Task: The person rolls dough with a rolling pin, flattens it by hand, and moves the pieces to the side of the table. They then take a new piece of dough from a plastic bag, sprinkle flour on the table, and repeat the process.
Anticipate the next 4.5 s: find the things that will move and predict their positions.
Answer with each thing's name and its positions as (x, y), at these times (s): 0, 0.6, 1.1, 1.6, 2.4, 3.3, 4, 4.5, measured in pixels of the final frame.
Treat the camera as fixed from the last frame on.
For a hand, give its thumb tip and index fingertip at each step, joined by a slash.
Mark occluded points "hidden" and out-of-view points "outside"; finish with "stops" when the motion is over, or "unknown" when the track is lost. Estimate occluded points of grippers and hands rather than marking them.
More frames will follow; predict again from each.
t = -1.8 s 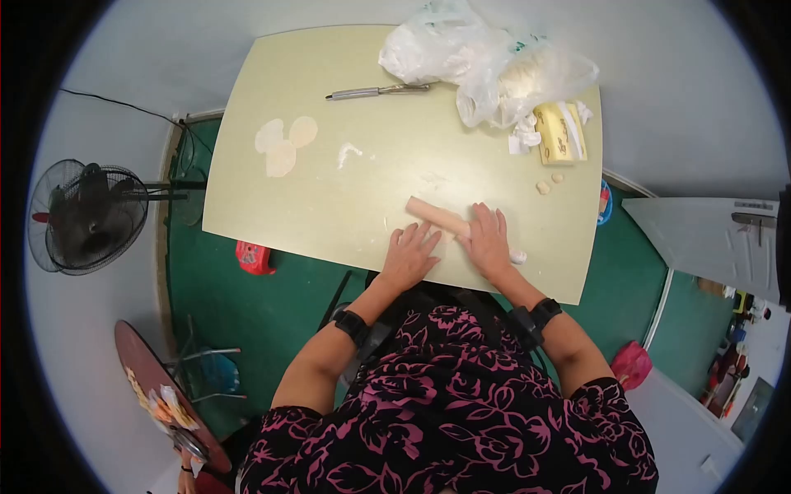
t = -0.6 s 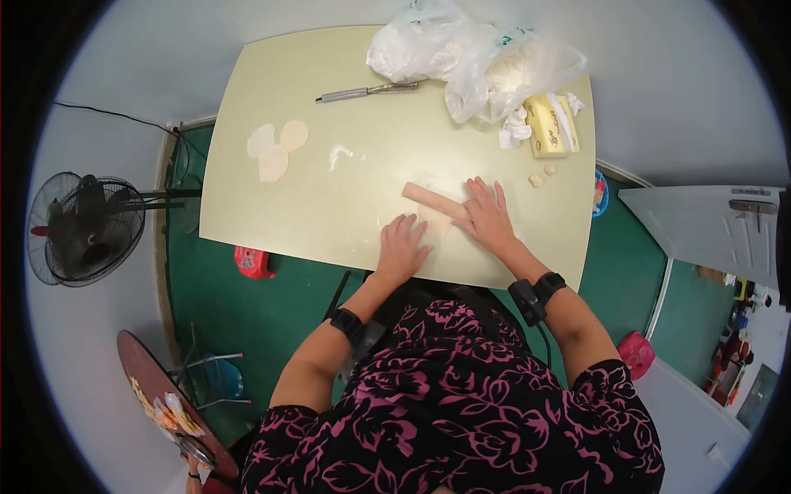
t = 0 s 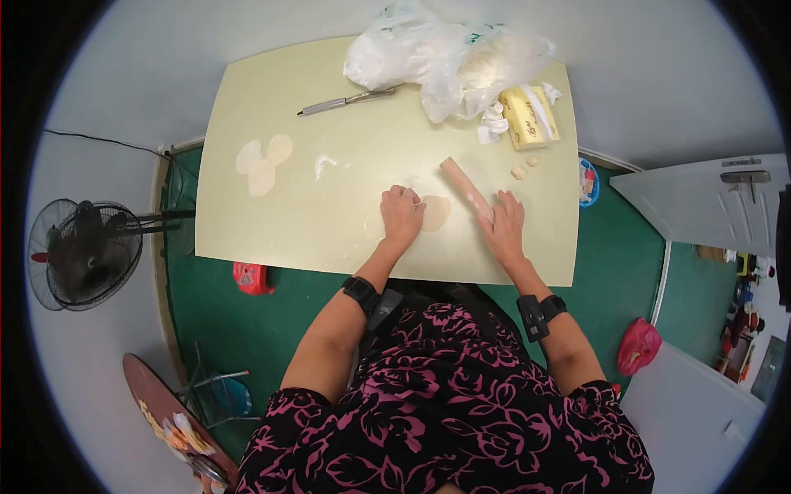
wooden rolling pin: (477, 201) (452, 235) (456, 231) (462, 217) (448, 241) (463, 220) (457, 240) (465, 231)
flat round dough wrapper: (431, 212) (424, 233) (427, 231) (433, 217) (428, 231) (436, 228) (430, 236) (434, 235)
left hand: (421, 206)/(415, 198) (415, 247)/(407, 236) (425, 252)/(423, 231) (417, 212)/(411, 201) (422, 240)/(418, 245) (425, 230)/(416, 230) (421, 233)/(419, 245) (419, 240)/(418, 249)
right hand: (481, 219)/(492, 214) (451, 247)/(463, 231) (450, 237)/(466, 203) (462, 232)/(472, 218) (447, 249)/(457, 226) (462, 228)/(471, 215) (453, 245)/(464, 225) (463, 231)/(479, 197)

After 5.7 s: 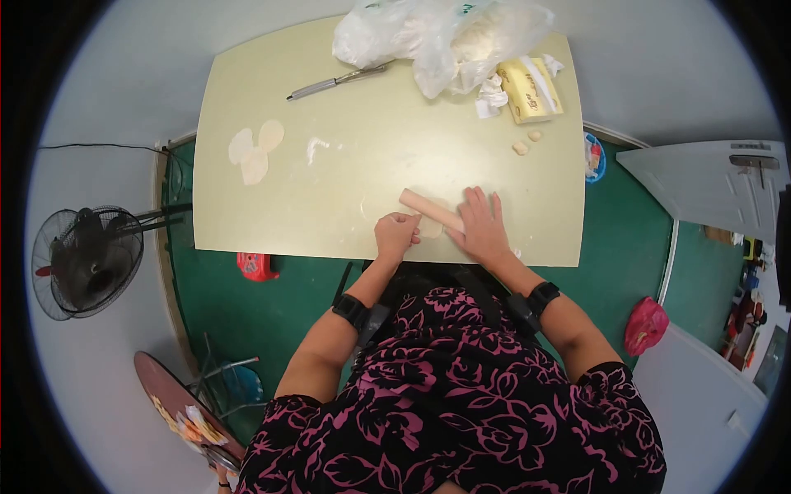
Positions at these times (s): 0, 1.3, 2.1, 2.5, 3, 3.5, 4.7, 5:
wooden rolling pin: (457, 225) (482, 207) (450, 227) (452, 225) (472, 199) (454, 219) (456, 192) (430, 192)
flat round dough wrapper: (429, 222) (432, 209) (423, 218) (423, 218) (423, 204) (417, 217) (403, 191) (399, 197)
left hand: (418, 213)/(414, 224) (415, 207)/(406, 207) (411, 227)/(408, 230) (410, 225)/(407, 227) (415, 208)/(410, 213) (402, 210)/(401, 223) (396, 198)/(383, 198) (406, 205)/(386, 201)
right hand: (452, 229)/(465, 208) (479, 221)/(495, 213) (442, 248)/(452, 215) (443, 246)/(456, 209) (470, 210)/(482, 198) (452, 229)/(462, 213) (455, 205)/(464, 189) (427, 197)/(433, 172)

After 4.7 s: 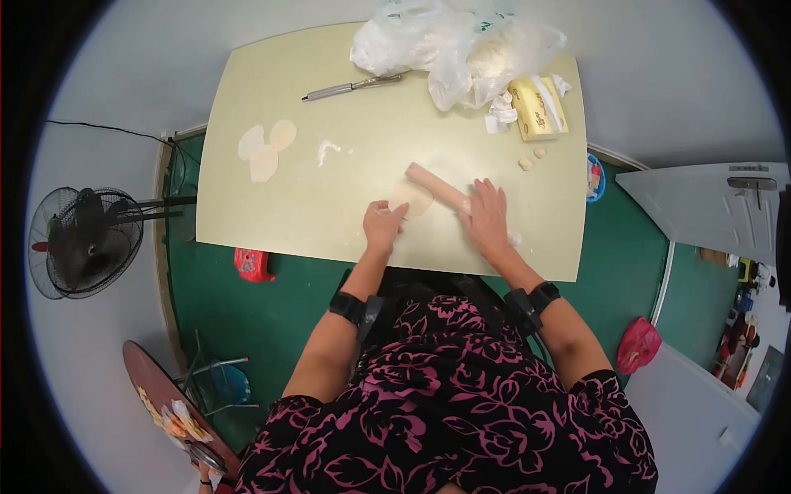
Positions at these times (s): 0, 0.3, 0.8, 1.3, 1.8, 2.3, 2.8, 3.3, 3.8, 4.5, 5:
wooden rolling pin: (462, 203) (438, 202) (439, 194) (482, 211) (475, 218) (459, 221) (458, 218) (500, 207) stops
flat round dough wrapper: (412, 199) (407, 204) (407, 203) (433, 214) (430, 216) (428, 219) (428, 219) (427, 215) (286, 171) (335, 143) (394, 182)
left hand: (404, 205)/(391, 204) (413, 213)/(393, 208) (414, 219)/(397, 213) (427, 205)/(419, 196) (417, 219)/(407, 211) (414, 220)/(394, 206) (411, 227)/(393, 216) (421, 216)/(412, 214) (290, 168)/(283, 163) (363, 162)/(354, 155) (395, 191)/(395, 160)
right hand: (461, 216)/(471, 200) (434, 206)/(442, 182) (434, 204)/(443, 185) (476, 219)/(490, 211) (468, 226)/(484, 217) (448, 229)/(463, 198) (452, 224)/(469, 192) (496, 218)/(510, 210) (497, 219)/(512, 209) (493, 214)/(509, 205) (493, 212)/(510, 203)

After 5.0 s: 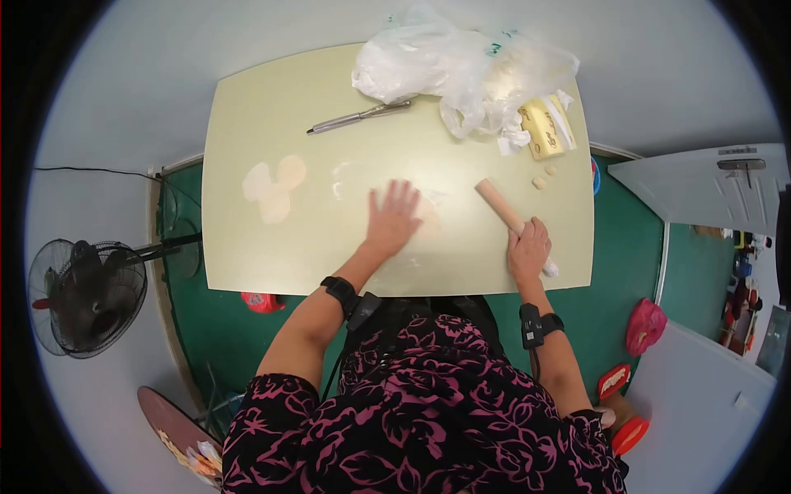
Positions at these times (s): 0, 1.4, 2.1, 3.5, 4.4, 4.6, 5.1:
flat round dough wrapper: (417, 215) (436, 218) (408, 188) (430, 186) (442, 219) (449, 225) (440, 224)
left hand: (419, 223)/(415, 192) (454, 246)/(437, 203) (415, 210)/(406, 188) (455, 219)/(438, 179) (453, 248)/(444, 202) (468, 262)/(463, 216) unknown

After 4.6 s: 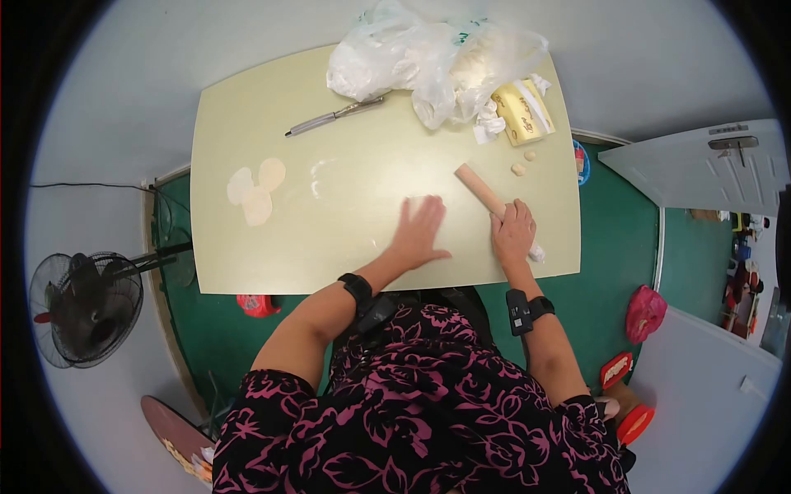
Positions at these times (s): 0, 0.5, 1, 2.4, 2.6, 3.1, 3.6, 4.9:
wooden rolling pin: (499, 210) (499, 210) (441, 225) (430, 233) (437, 208) (475, 209) (451, 212) (461, 196)
flat round dough wrapper: (426, 216) (418, 215) (409, 215) (410, 222) (412, 220) (423, 212) stops
right hand: (494, 217)/(508, 207) (494, 217)/(509, 207) (438, 235)/(447, 217) (424, 245)/(434, 212) (437, 201)/(450, 172) (470, 218)/(482, 204) (448, 205)/(455, 175) (463, 206)/(468, 190)

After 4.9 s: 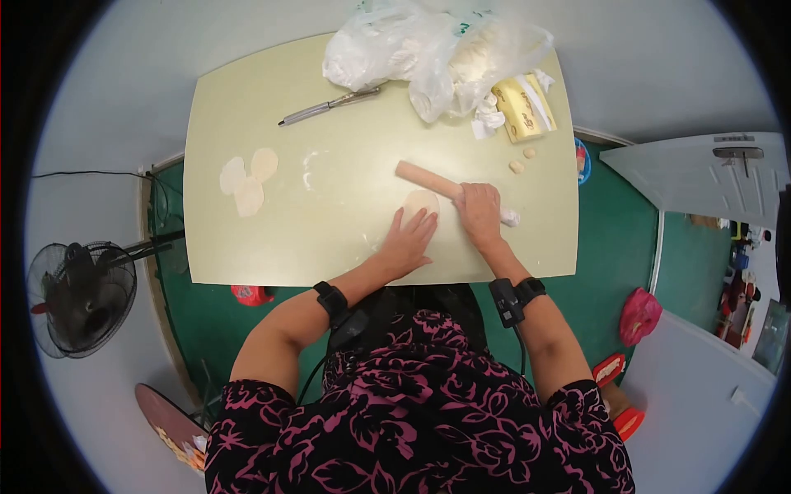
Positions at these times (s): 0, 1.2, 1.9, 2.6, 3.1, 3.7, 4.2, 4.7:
wooden rolling pin: (456, 191) hidden (457, 190) (450, 204) (447, 207) (478, 194) (482, 206) (469, 211)
flat round dough wrapper: (420, 207) (413, 226) (427, 219) (421, 213) stops
left hand: (429, 263)/(434, 223) (413, 290)/(420, 258) (413, 269)/(416, 232) (418, 275)/(416, 235) (410, 276)/(413, 238) (450, 257)/(439, 214) (443, 251)/(438, 214) (431, 256)/(434, 228)

